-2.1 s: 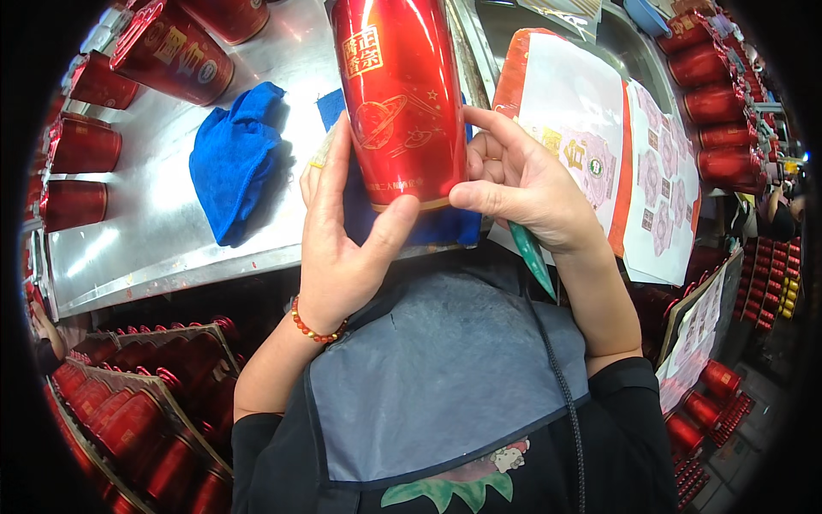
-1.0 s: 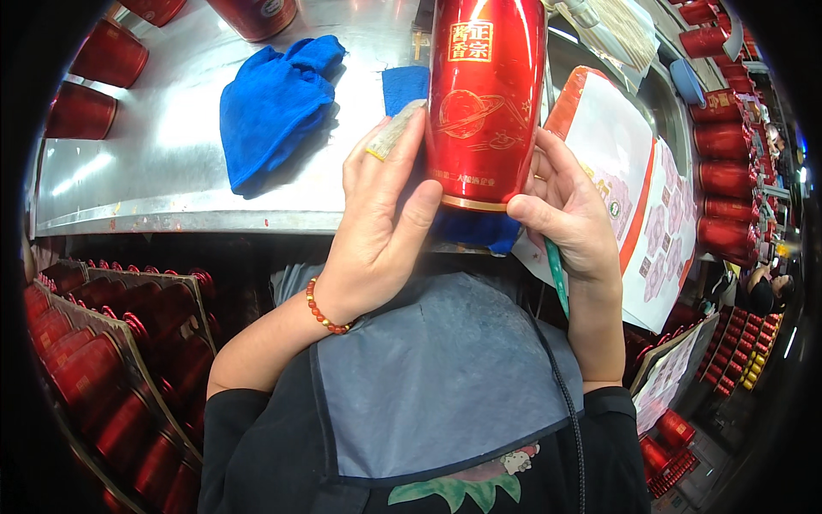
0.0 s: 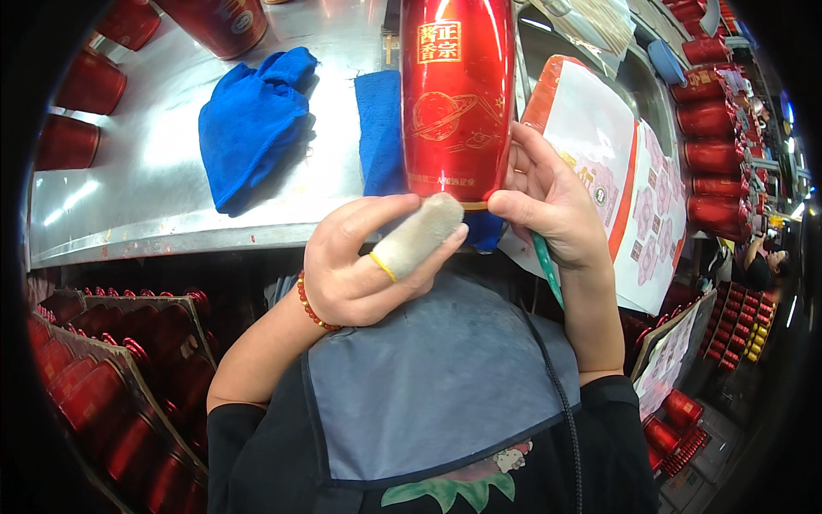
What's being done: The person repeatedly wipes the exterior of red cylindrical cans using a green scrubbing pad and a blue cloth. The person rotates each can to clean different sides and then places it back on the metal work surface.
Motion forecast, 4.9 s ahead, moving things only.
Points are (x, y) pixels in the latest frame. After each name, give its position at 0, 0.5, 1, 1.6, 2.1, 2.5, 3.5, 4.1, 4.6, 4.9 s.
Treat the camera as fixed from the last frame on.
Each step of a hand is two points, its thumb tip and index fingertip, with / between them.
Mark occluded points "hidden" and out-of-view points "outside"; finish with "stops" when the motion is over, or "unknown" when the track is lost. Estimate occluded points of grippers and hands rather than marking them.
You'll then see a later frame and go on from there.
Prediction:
red bottle with gold lettering: (457, 95) (444, 91) (446, 93) (443, 88) stops
green scraper pad: (546, 265) (564, 130) (549, 128) (548, 115) (553, 105) (538, 121) (527, 108) (589, 143) (561, 154) (554, 155)
left hand: (421, 243)/(456, 234) (390, 240)/(434, 221) (419, 241)/(459, 226) (403, 243)/(438, 226) (407, 244)/(436, 227) (416, 244)/(441, 227) (441, 239)/(467, 226) (429, 193)/(410, 127) (401, 234)/(430, 225) (437, 255)/(484, 235)
right hand: (485, 200)/(486, 124) (490, 58)/(472, 65) (449, 64)/(427, 4) (435, 49)/(447, 35) (454, 49)/(451, 39) (434, 65)/(460, 38) (424, 37)/(441, 34) (537, 51)/(496, 61) (472, 89)/(457, 62) (458, 92)/(454, 52)

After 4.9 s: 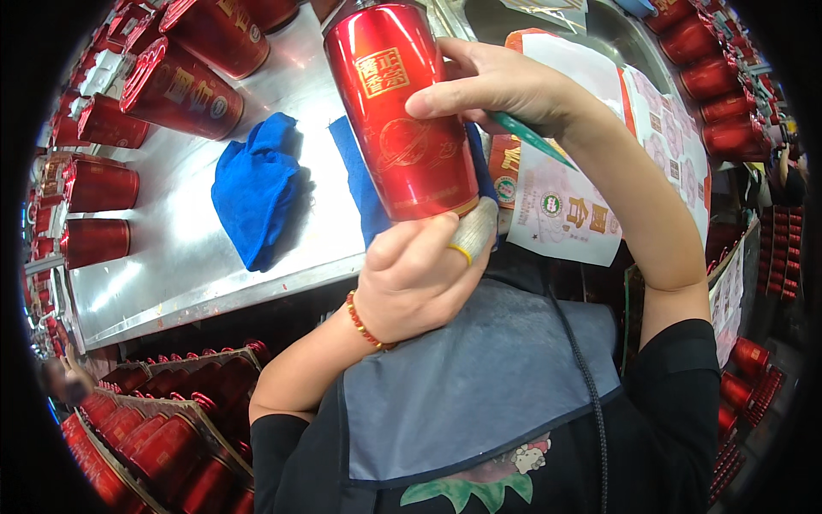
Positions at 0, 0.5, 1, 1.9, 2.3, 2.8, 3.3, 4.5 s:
left hand: (450, 264)/(486, 235) (431, 230)/(379, 174) (422, 218)/(353, 141) (425, 211)/(355, 139) (408, 238)/(354, 161) (425, 226)/(357, 153) (423, 232)/(358, 158) (422, 266)/(443, 248)
right hand: (406, 116)/(408, 71) (412, 98)/(419, 75) (403, 101)/(409, 89) (409, 104)/(408, 87) (409, 101)/(408, 85) stops

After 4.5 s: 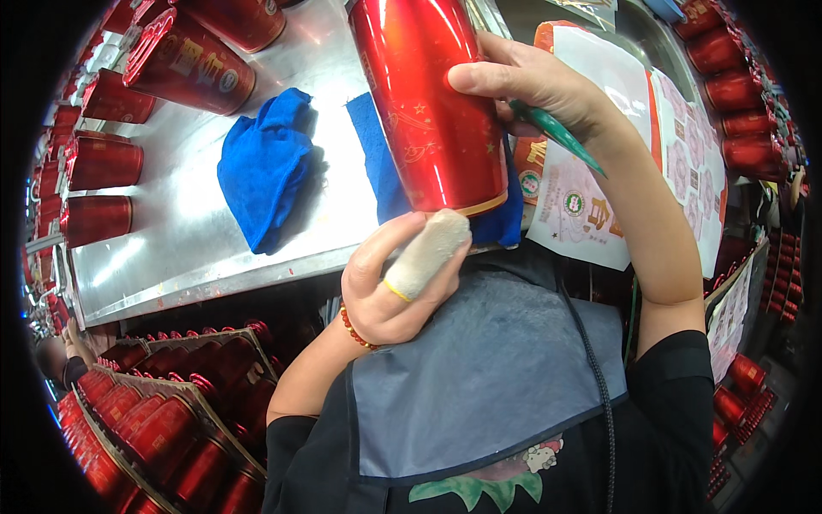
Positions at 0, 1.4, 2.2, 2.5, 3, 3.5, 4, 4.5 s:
red bottle with gold lettering: (429, 100) (422, 99) (429, 92) (428, 88) (427, 92) (424, 88) (333, 120) (694, 461)
green scraper pad: (559, 135) (549, 135) (545, 95) (550, 92) (543, 81) (541, 76) (464, 50) (681, 501)
left hand: (437, 257)/(461, 240) (475, 220)/(493, 194) (442, 243)/(471, 230) (471, 219)/(491, 183) (431, 236)/(436, 224) (463, 208)/(456, 129) (275, 175)/(284, 81) (536, 409)/(607, 229)
right hand: (437, 83)/(437, 62) (432, 76)/(430, 54) (409, 40)/(425, 36) (410, 30)/(433, 37) (436, 21)/(437, 50) outside/(435, 49) outside/(400, 28) (750, 456)/(758, 426)

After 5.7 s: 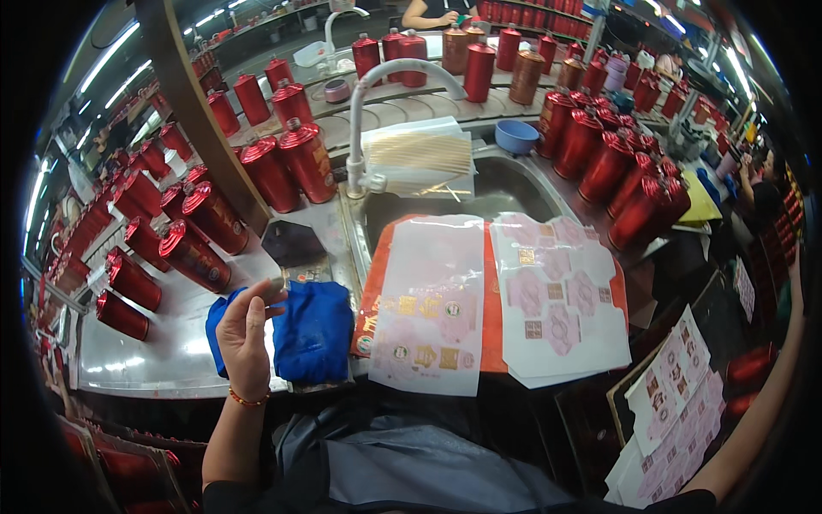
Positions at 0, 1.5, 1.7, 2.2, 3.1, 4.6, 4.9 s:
glossy red bottle: hidden (276, 178) (281, 316) (322, 308) (317, 299) stops
green scraper pad: hidden (310, 114) (318, 227) (393, 309) (469, 319) (501, 284) (498, 231)
gold-lettered transfer decal: (423, 307) hidden hidden hidden (411, 303) (446, 296) (433, 254)
left hand: (257, 302)/(266, 282) (205, 248)/(265, 193) (228, 293)/(337, 244) (303, 275)/(318, 264) (293, 283)/(302, 267) stops

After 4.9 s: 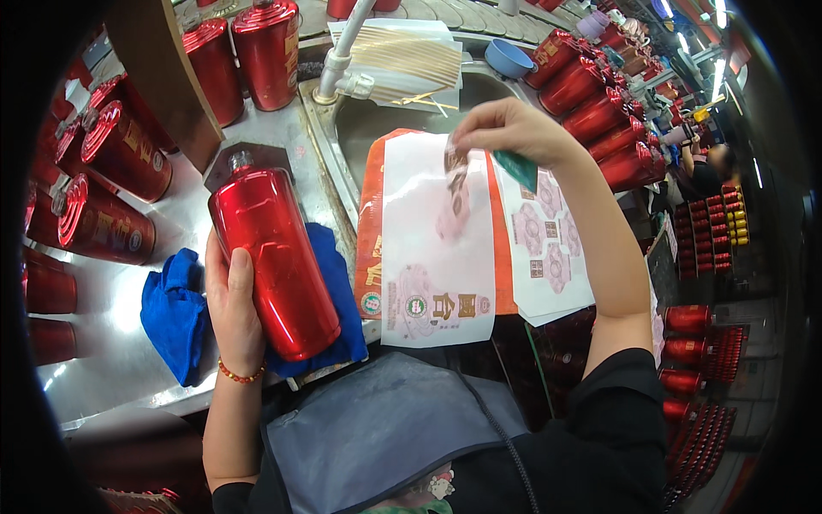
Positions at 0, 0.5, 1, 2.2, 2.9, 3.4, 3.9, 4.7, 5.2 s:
green scraper pad: (516, 168) (505, 124) (520, 144) (348, 249) (349, 237) (356, 214) (377, 276) (388, 307) (387, 306)
gold-lettered transfer decal: (455, 190) (473, 121) (474, 112) (283, 262) (282, 257) (289, 250) stops
left hand: (236, 246)/(236, 213) (246, 248)/(240, 207) (260, 248)/(223, 209) (274, 298)/(236, 238) (270, 287)/(239, 232) (258, 284)/(238, 233) (251, 294)/(235, 247) (249, 293)/(238, 243) unknown
right hand: (463, 146)/(455, 145) (487, 106)/(488, 105) (493, 88)/(483, 81) (278, 199)/(273, 194) (272, 195)/(265, 187) (283, 159)/(284, 141) (296, 232)/(303, 193) (310, 277)/(310, 222) (312, 272)/(309, 224)

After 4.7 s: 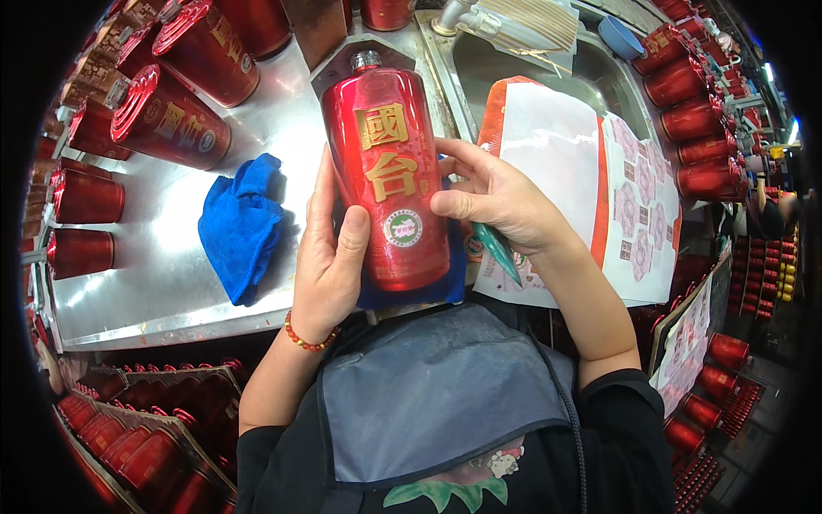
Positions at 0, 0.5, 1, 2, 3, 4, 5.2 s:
green scraper pad: (496, 251) (494, 249) (507, 172) (509, 165) (473, 175) (464, 53) (417, 68)
right hand: (426, 199)/(419, 147) (428, 195)/(417, 149) (539, 116)/(489, 124) (505, 163)/(507, 137) (402, 117)/(437, 135) (442, 56)/(440, 31) (406, 84)/(393, 55)

